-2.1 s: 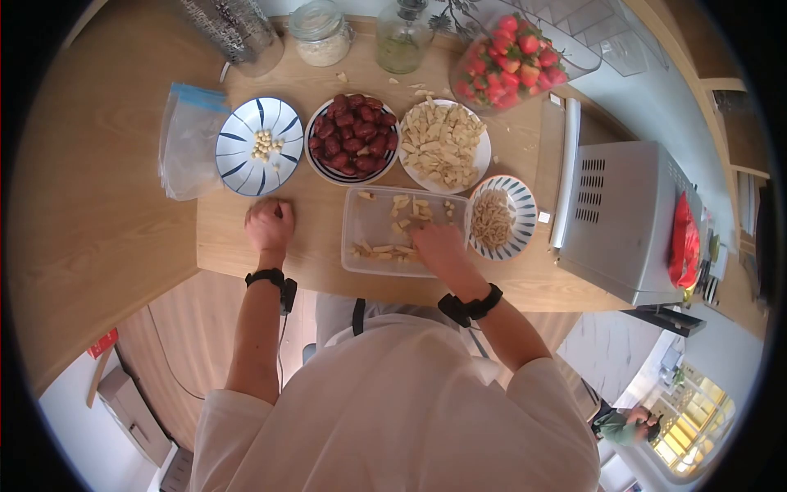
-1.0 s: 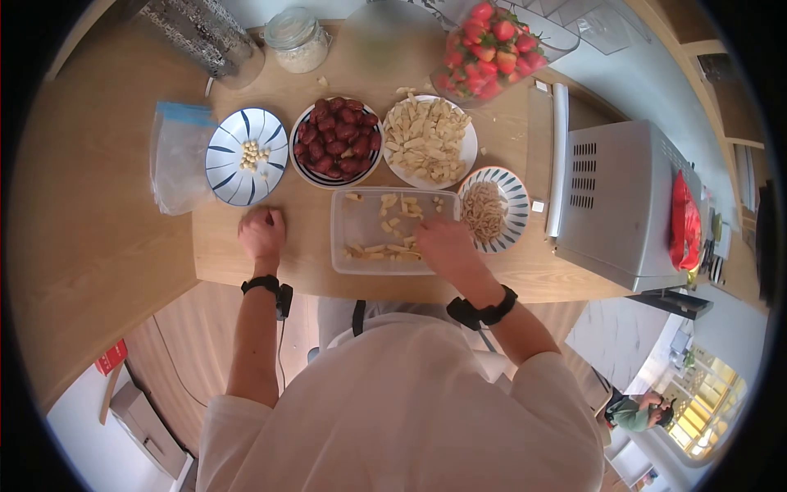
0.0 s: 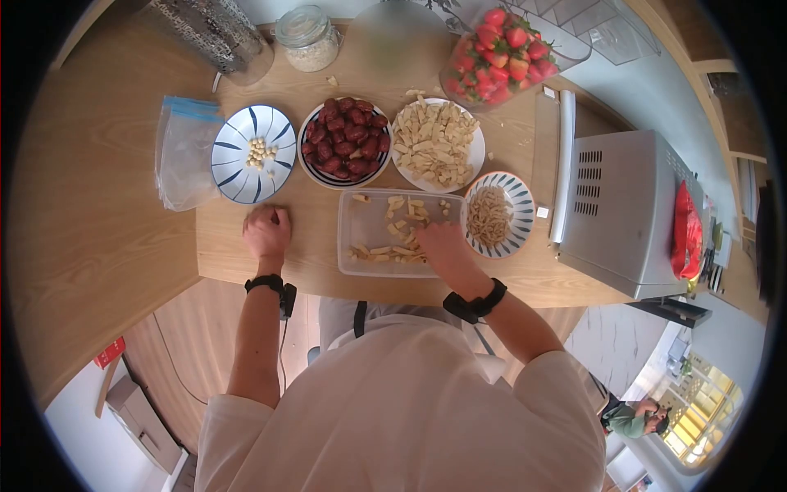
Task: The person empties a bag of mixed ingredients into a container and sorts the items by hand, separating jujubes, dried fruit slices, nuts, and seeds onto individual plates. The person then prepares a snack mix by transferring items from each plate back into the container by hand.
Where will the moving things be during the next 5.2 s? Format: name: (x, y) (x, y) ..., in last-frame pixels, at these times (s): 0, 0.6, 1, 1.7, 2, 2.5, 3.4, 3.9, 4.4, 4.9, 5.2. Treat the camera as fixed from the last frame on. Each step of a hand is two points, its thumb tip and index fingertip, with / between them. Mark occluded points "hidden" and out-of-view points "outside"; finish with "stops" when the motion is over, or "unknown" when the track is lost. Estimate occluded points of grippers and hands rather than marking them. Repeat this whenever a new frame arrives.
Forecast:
right hand: (431, 245)/(426, 238) (486, 216)/(487, 201) (474, 230)/(472, 219) (431, 245)/(428, 244) (433, 234)/(431, 235) (425, 231)/(423, 229) (511, 196)/(510, 191) (423, 244)/(416, 233) (383, 245)/(382, 241) (387, 245)/(386, 241) (371, 254)/(361, 245)

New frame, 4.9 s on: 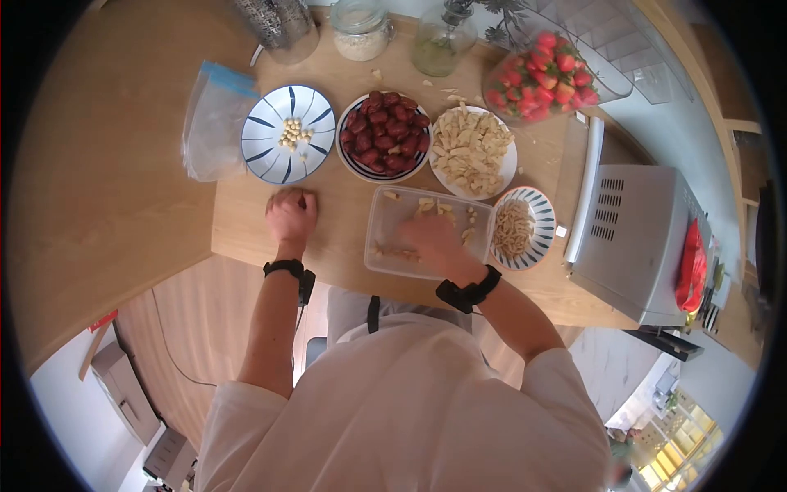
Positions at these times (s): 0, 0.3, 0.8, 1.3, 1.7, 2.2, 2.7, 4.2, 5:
right hand: (412, 243)/(412, 239) (397, 250)/(387, 241) (390, 253)/(385, 248) (399, 242)/(397, 239) (405, 241)/(404, 239) (408, 222)/(404, 225) (405, 223)/(403, 223) (535, 222)/(540, 217) (434, 253)/(435, 253)

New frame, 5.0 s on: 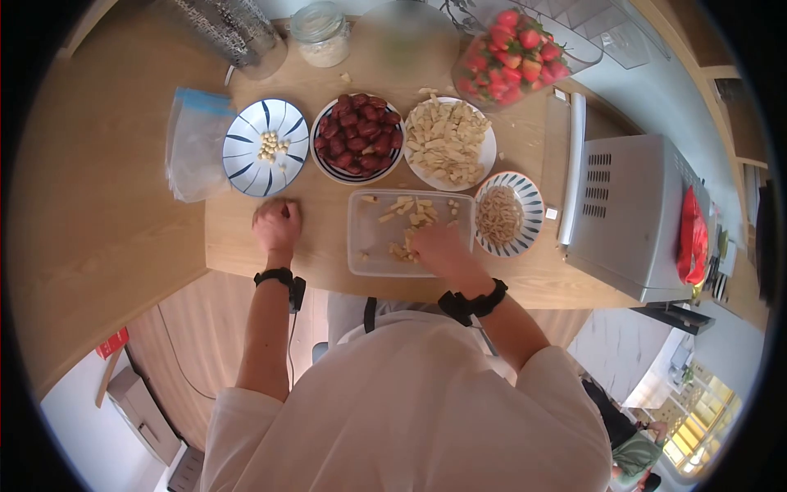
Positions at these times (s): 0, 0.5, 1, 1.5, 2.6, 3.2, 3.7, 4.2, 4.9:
right hand: (419, 249)/(421, 248) (407, 247)/(404, 248) (405, 251)/(405, 250) (410, 248)/(407, 245) (419, 243)/(414, 232) (412, 228)/(409, 224) (501, 203)/(497, 198) (503, 214)/(505, 205) (429, 235)/(425, 228)

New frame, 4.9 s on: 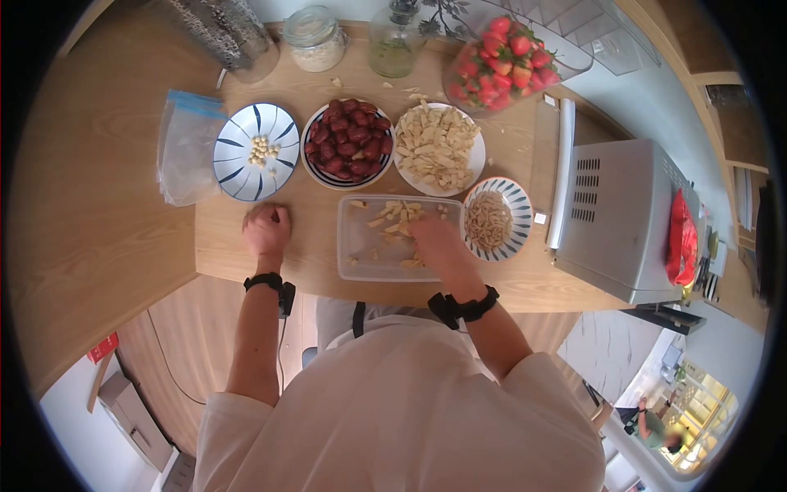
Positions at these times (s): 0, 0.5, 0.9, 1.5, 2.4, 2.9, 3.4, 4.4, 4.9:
left hand: (277, 208)/(276, 219) (276, 207)/(276, 219) (277, 207)/(276, 218) (277, 207)/(276, 219) (277, 206)/(276, 216) (279, 209)/(276, 219) (283, 212)/(279, 221) (335, 224)/(331, 223) (391, 245)/(382, 246)
right hand: (418, 240)/(414, 233) (405, 244)/(409, 238) (406, 244)/(407, 239) (388, 249)/(392, 244) (385, 236)/(388, 231) (389, 230)/(389, 227) (482, 222)/(487, 221) (453, 257)/(450, 259) (449, 277)/(458, 300)

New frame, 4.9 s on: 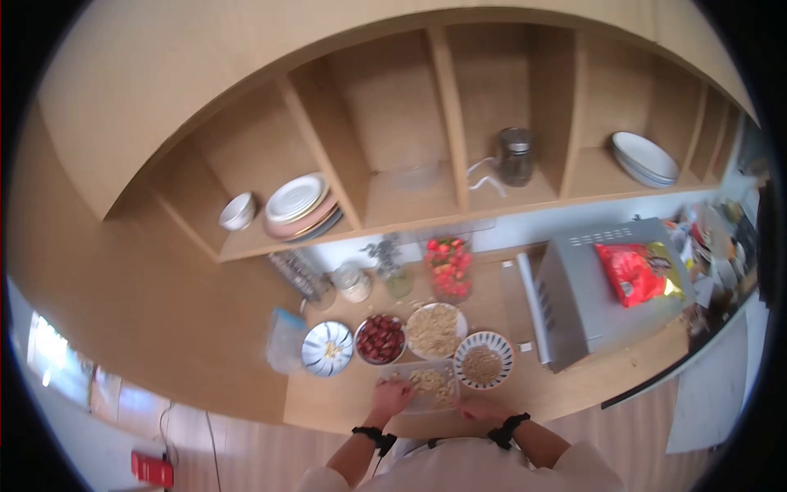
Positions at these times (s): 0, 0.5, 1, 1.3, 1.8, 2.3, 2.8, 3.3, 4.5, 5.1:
left hand: (411, 391)/(406, 394) (412, 392)/(406, 396) (412, 392)/(409, 376) (421, 395)/(419, 379) (419, 389)/(412, 387) (415, 396)/(416, 388) (419, 395)/(413, 392) (421, 401)/(417, 397) (423, 390)/(421, 383) (418, 394)/(419, 388)

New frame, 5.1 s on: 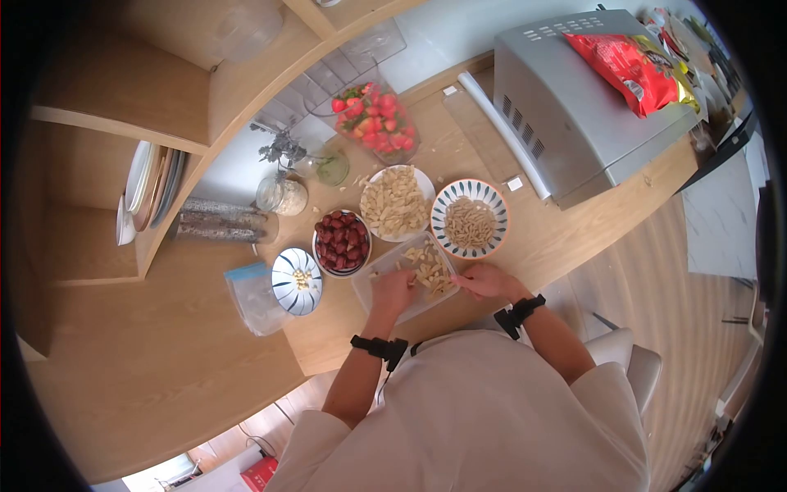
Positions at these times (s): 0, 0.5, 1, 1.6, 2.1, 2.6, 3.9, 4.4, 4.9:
pale dried fruit slice: hidden hidden (421, 284) (405, 269) (383, 210) hidden hidden hidden hidden
pale dried fruit slice: hidden hidden hidden hidden hidden hidden hidden (413, 275) (384, 239)
left hand: (412, 288)/(409, 280) (419, 291)/(416, 276) (425, 289)/(417, 283) (408, 277)/(403, 274) (388, 217)/(380, 215) (407, 270)/(393, 259) (414, 285)/(406, 281) (417, 280)/(409, 281) (393, 242)/(392, 248)

